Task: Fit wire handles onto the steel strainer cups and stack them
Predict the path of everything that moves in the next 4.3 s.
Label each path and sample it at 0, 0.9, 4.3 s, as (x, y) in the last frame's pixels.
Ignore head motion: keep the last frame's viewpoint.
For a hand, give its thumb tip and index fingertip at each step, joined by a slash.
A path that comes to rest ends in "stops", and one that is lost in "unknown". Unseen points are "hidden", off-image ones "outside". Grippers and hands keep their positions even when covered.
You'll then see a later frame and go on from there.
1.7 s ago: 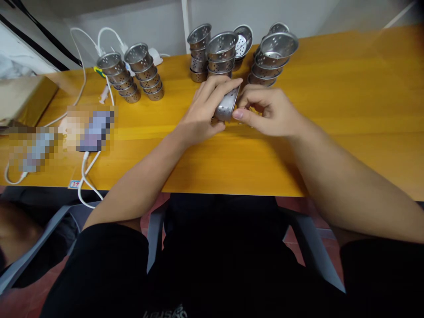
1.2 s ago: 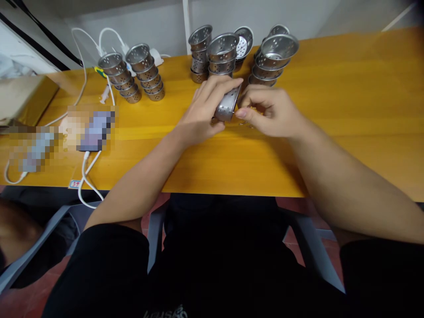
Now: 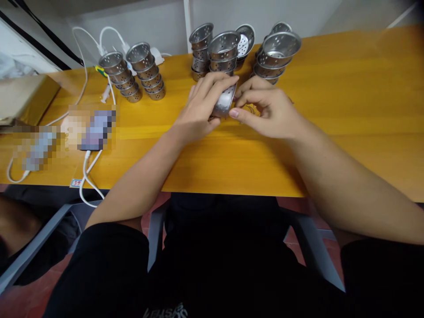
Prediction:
perforated steel strainer cup: (224, 101) (219, 91) (217, 99)
left hand: (213, 123)/(236, 81) (216, 111)/(227, 68) (220, 114)/(212, 79)
right hand: (228, 115)/(231, 117) (236, 103)/(237, 102) (305, 1)/(298, 6)

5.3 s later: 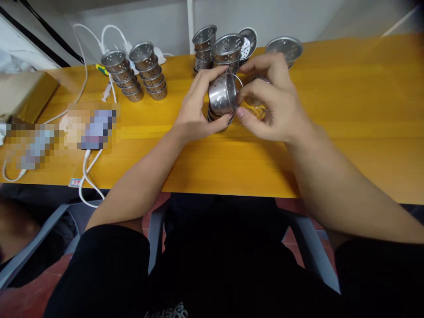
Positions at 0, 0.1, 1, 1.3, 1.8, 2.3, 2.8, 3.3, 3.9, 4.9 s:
perforated steel strainer cup: (223, 93) (222, 93) (222, 96) (215, 85) (223, 84) (225, 88) (223, 89) (222, 85) (209, 70) (175, 47)
stack of small steel strainer cups: (217, 119) (217, 119) (217, 119) (217, 119) (217, 119) (217, 119) (219, 116) (219, 106) (210, 90) (176, 70)
curved wire handle: (239, 83) (238, 82) (236, 97) (255, 92) (244, 122) hidden hidden hidden hidden hidden
left hand: (234, 114)/(226, 70) (234, 115)/(227, 70) (244, 118)/(249, 80) (219, 109)/(217, 68) (226, 99)/(215, 63) (223, 107)/(217, 70) (230, 103)/(222, 74) (223, 122)/(214, 91) (222, 116)/(208, 123) (204, 112)/(204, 102)
right hand: (232, 118)/(231, 107) (235, 114)/(233, 108) (233, 117)/(234, 112) (254, 99)/(257, 96) (238, 123)/(245, 115) (231, 104)/(228, 73) (224, 116)/(215, 94) (221, 124)/(235, 54) (216, 132)/(211, 97) (224, 118)/(225, 94)

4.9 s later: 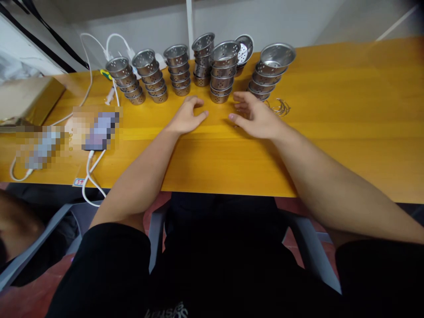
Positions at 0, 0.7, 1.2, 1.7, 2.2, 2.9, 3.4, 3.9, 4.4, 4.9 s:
stack of wide steel strainer cups: (223, 72) (201, 78) (192, 80) (191, 77) (188, 71) (186, 80) (183, 81) (164, 87) stops
tall leaning stack of steel strainer cups: (270, 71) (270, 71) (270, 71) (270, 71) (270, 71) (298, 59) (323, 54) (318, 61) stops
short stack of steel strainer cups: hidden hidden hidden hidden (244, 88) (269, 74) (289, 68) (281, 68) stops
perforated steel strainer cup: hidden (226, 66) (223, 67) (227, 73) (237, 93) (259, 82) (278, 76) (266, 82) (248, 82) (217, 104)
perforated steel strainer cup: hidden hidden hidden hidden (227, 105) (247, 94) (265, 90) (254, 94) (235, 102) hidden
left hand: (204, 114)/(204, 105) (204, 108)/(197, 86) (206, 100)/(193, 81) unknown
right hand: (223, 120)/(224, 97) (206, 99)/(206, 87) (223, 87)/(220, 70) (223, 88)/(221, 89) (232, 110)/(226, 109) (255, 101)/(250, 99) (271, 95)/(268, 90) (262, 100)/(257, 95) (241, 103)/(235, 104) (217, 127)/(210, 112)

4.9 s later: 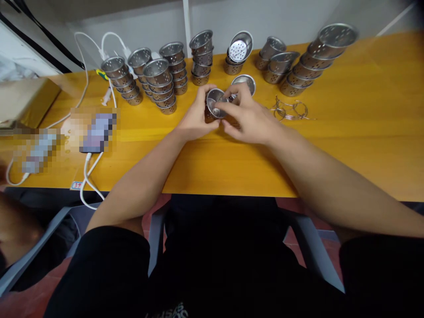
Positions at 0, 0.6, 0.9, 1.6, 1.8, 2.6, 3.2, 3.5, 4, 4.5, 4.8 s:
perforated steel strainer cup: (215, 103) (217, 108) (218, 109) (198, 101) (196, 100) (213, 108) stops
perforated steel strainer cup: (243, 85) (243, 85) (243, 85) (243, 85) (243, 85) (243, 88) (239, 87) (234, 85) (222, 101) stops
left hand: (227, 123)/(220, 89) (220, 125)/(222, 97) (217, 124)/(221, 98) (202, 116)/(194, 92) (199, 114)/(192, 90) (214, 116)/(203, 85) (214, 116)/(203, 85) (219, 114)/(209, 78) (220, 115)/(225, 83) (218, 113)/(229, 83) (220, 115)/(231, 83)
right hand: (216, 127)/(208, 111) (215, 122)/(215, 110) (215, 120)/(216, 112) (256, 102)/(262, 98) (257, 104)/(263, 102) (239, 102)/(240, 99) (235, 97)/(240, 96) (234, 103)/(234, 96) (217, 127)/(215, 113) (222, 117)/(226, 110) (222, 113)/(225, 109)

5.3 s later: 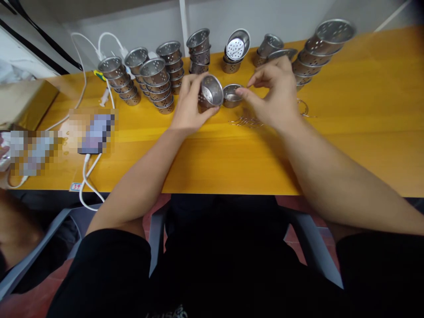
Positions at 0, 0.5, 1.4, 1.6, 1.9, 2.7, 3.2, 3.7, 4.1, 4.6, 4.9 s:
perforated steel strainer cup: (210, 92) (202, 87) (210, 95) (210, 95) (210, 95) hidden hidden hidden (209, 94) stops
perforated steel strainer cup: (232, 95) (232, 95) (232, 95) (232, 95) (232, 94) (217, 95) (220, 99) (215, 103) (216, 106) (198, 79) (201, 81)
curved wire handle: hidden hidden hidden hidden hidden (218, 90) (230, 89) (229, 93) (229, 107) (245, 115) hidden
left hand: (215, 108)/(208, 71) (208, 100)/(195, 73) (211, 105)/(206, 84) (213, 107)/(206, 84) (213, 109)/(204, 85) (221, 111)/(220, 74) (220, 111)/(227, 78) (221, 117)/(221, 88) (218, 122)/(219, 94) (205, 93)/(193, 57) (207, 97)/(200, 68)
right hand: (235, 93)/(244, 91) (237, 103)/(243, 92) (219, 118)/(215, 102) (218, 118)/(213, 102) (220, 112)/(213, 97) (217, 119)/(214, 108) (231, 94)/(234, 103) (224, 120)/(219, 119) (224, 121)/(225, 119) (236, 111)/(248, 110) (227, 108)/(227, 88)

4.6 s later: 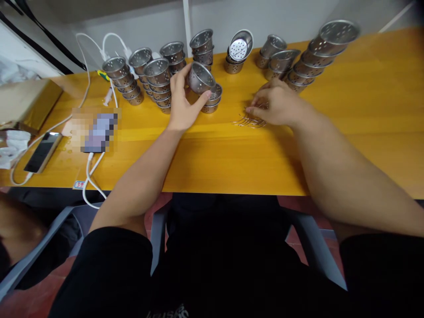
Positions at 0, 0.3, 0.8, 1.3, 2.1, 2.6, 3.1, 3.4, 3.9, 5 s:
perforated steel strainer cup: (215, 95) (215, 95) (215, 95) (215, 95) (208, 99) (207, 99) (205, 96) (205, 96) (205, 96) hidden
perforated steel strainer cup: (201, 79) (205, 81) (211, 87) (212, 87) (211, 88) (209, 87) (204, 83) stops
perforated steel strainer cup: (201, 40) (201, 40) (201, 40) (201, 40) (201, 40) (204, 29) (254, 24) (231, 82) (241, 92) (228, 100)
perforated steel strainer cup: hidden hidden hidden (203, 56) (203, 56) (203, 52) (235, 60) (218, 102) (223, 118) (224, 125)
left hand: (208, 93)/(196, 57) (210, 97)/(203, 68) (211, 101)/(207, 82) (210, 98)/(204, 71) (213, 105)/(206, 83) (212, 102)/(204, 82) (217, 103)/(196, 57) (230, 113)/(216, 63) (229, 131)/(226, 90) (227, 116)/(233, 86)
right hand: (239, 111)/(250, 110) (230, 107)/(230, 88) (218, 117)/(213, 88) (218, 124)/(214, 90) (226, 69)/(216, 37) (216, 53)/(212, 41) (248, 65)/(251, 59) (232, 111)/(228, 99) (237, 119)/(238, 94) (231, 122)/(234, 109)

